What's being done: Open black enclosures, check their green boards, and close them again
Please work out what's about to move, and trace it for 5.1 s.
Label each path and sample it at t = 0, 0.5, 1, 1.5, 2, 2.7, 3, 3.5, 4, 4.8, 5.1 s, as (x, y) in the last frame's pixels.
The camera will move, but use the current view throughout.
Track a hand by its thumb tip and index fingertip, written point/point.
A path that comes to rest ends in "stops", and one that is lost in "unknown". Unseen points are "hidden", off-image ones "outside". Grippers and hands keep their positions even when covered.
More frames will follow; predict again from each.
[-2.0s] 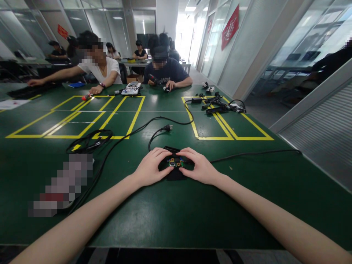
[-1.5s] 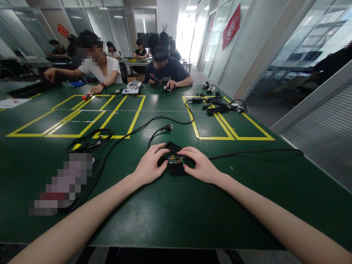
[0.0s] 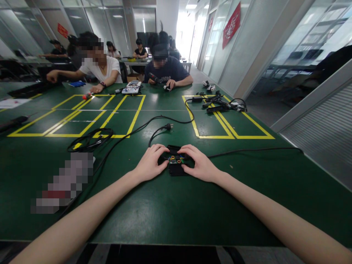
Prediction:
left hand: (167, 161)/(170, 154) (167, 158)/(169, 154) (167, 155)/(167, 153) (166, 164)/(169, 164) (166, 164)/(169, 164) (167, 164)/(169, 165) (167, 164)/(168, 167) (167, 161)/(168, 164) (166, 158)/(167, 161) (170, 167)/(171, 154) (169, 167)/(171, 154)
right hand: (184, 165)/(177, 155) (181, 161)/(177, 151) (188, 155)/(187, 155) (191, 163)/(190, 164) (190, 163)/(189, 163) (190, 165)/(191, 166) (190, 166)/(190, 167) (186, 169)/(187, 164) (184, 165)/(185, 161) (184, 155)/(177, 155) (183, 155)/(180, 153)

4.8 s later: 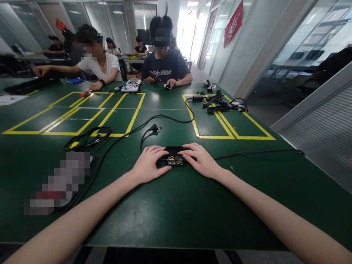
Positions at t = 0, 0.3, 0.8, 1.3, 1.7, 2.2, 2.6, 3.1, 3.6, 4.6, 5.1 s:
black plastic enclosure lid: (174, 150) (175, 150) (175, 150) (175, 153) (175, 153) (175, 152) (175, 155) (175, 161) (175, 160) (175, 161) (174, 163)
left hand: (169, 167)/(170, 155) (168, 167)/(170, 154) (169, 167)/(171, 145) (169, 168)/(172, 145) (168, 168)/(173, 146) (169, 168)/(174, 146) (169, 168)/(174, 151) (169, 166)/(173, 160) (171, 166)/(174, 160) (174, 168)/(172, 162) (176, 170)/(176, 159)
right hand: (183, 155)/(177, 155) (182, 155)/(180, 153) (182, 155)/(179, 146) (183, 153)/(179, 148) (183, 153)/(179, 148) (182, 154)/(179, 149) (183, 156)/(179, 155) (181, 168)/(173, 157) (182, 166)/(173, 156) (176, 169)/(173, 160) (177, 169)/(175, 162)

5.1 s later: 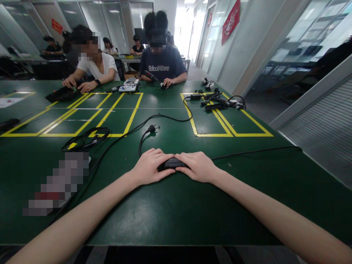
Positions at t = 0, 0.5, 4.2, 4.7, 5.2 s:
black corded enclosure with green circuit board: (172, 165) (174, 163) (251, 133) (251, 130) hidden
left hand: (174, 169)/(174, 158) (172, 161)/(175, 159) (171, 168)/(176, 165) (171, 169)/(176, 168) (171, 169)/(175, 168)
right hand: (175, 168)/(173, 161) (180, 164)/(173, 163) (258, 129)/(260, 127) (246, 130)/(259, 122) unknown

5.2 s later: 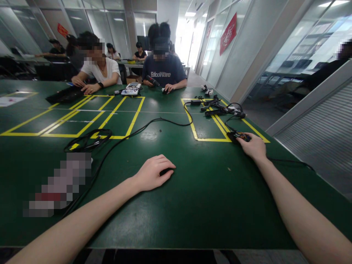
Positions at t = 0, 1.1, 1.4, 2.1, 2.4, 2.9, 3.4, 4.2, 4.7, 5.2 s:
left hand: (173, 171)/(176, 171) (172, 172)/(175, 154) (172, 171)/(175, 153) (168, 163)/(172, 160) (167, 160)/(172, 157) (167, 159)/(169, 155) (168, 163)/(168, 164) (171, 171)/(171, 162) (164, 162)/(167, 163) (163, 161)/(166, 165)

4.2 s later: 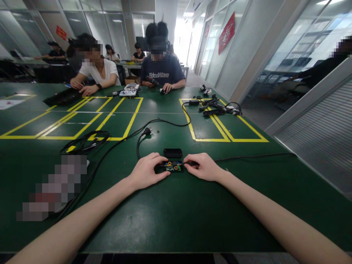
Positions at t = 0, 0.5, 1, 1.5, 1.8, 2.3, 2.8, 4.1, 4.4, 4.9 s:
black plastic enclosure lid: (173, 153) (173, 153) (173, 153) (173, 153) (173, 153) (173, 154) (174, 154) (175, 156) (175, 158) (175, 163)
left hand: (168, 172)/(168, 163) (161, 164)/(164, 164) (160, 163)/(163, 167) (160, 166)/(164, 166) (166, 168)/(166, 153) (167, 171)/(169, 160) (167, 171)/(169, 161) (166, 171)/(169, 161) (165, 171)/(163, 168) (167, 171)/(168, 163)
right hand: (185, 166)/(186, 168) (185, 163)/(184, 165) (185, 166)/(183, 167) (185, 164)/(183, 168) (183, 155)/(177, 151) (181, 157)/(176, 150) (181, 157)/(175, 153) (182, 154)/(178, 152) (182, 156)/(178, 155) (181, 161)/(176, 159)

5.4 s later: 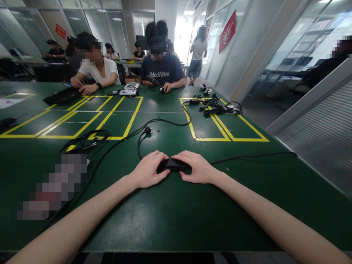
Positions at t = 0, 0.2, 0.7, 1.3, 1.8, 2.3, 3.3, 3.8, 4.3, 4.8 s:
black corded enclosure with green circuit board: (174, 166) (175, 172) (176, 173) (176, 172) (177, 172) (171, 169) (173, 168) (184, 155) (214, 143) (234, 135)
black plastic enclosure lid: (174, 163) (175, 169) (176, 169) (176, 169) (177, 169) (171, 166) (173, 165) (184, 152) (214, 140) (235, 133)
left hand: (167, 171)/(168, 163) (168, 177)/(169, 169) (167, 176)/(168, 174) (175, 177)/(172, 170) (176, 177)/(173, 168) (174, 170)/(168, 173) (174, 171)/(169, 169) (170, 167)/(174, 151) (169, 170)/(173, 166) (169, 171)/(173, 170)
right hand: (181, 173)/(170, 160) (179, 178)/(170, 166) (179, 177)/(176, 171) (176, 178)/(179, 172) (176, 178)/(174, 168) (177, 172)/(169, 162) (176, 174)/(168, 164) (184, 160)/(176, 149) unknown

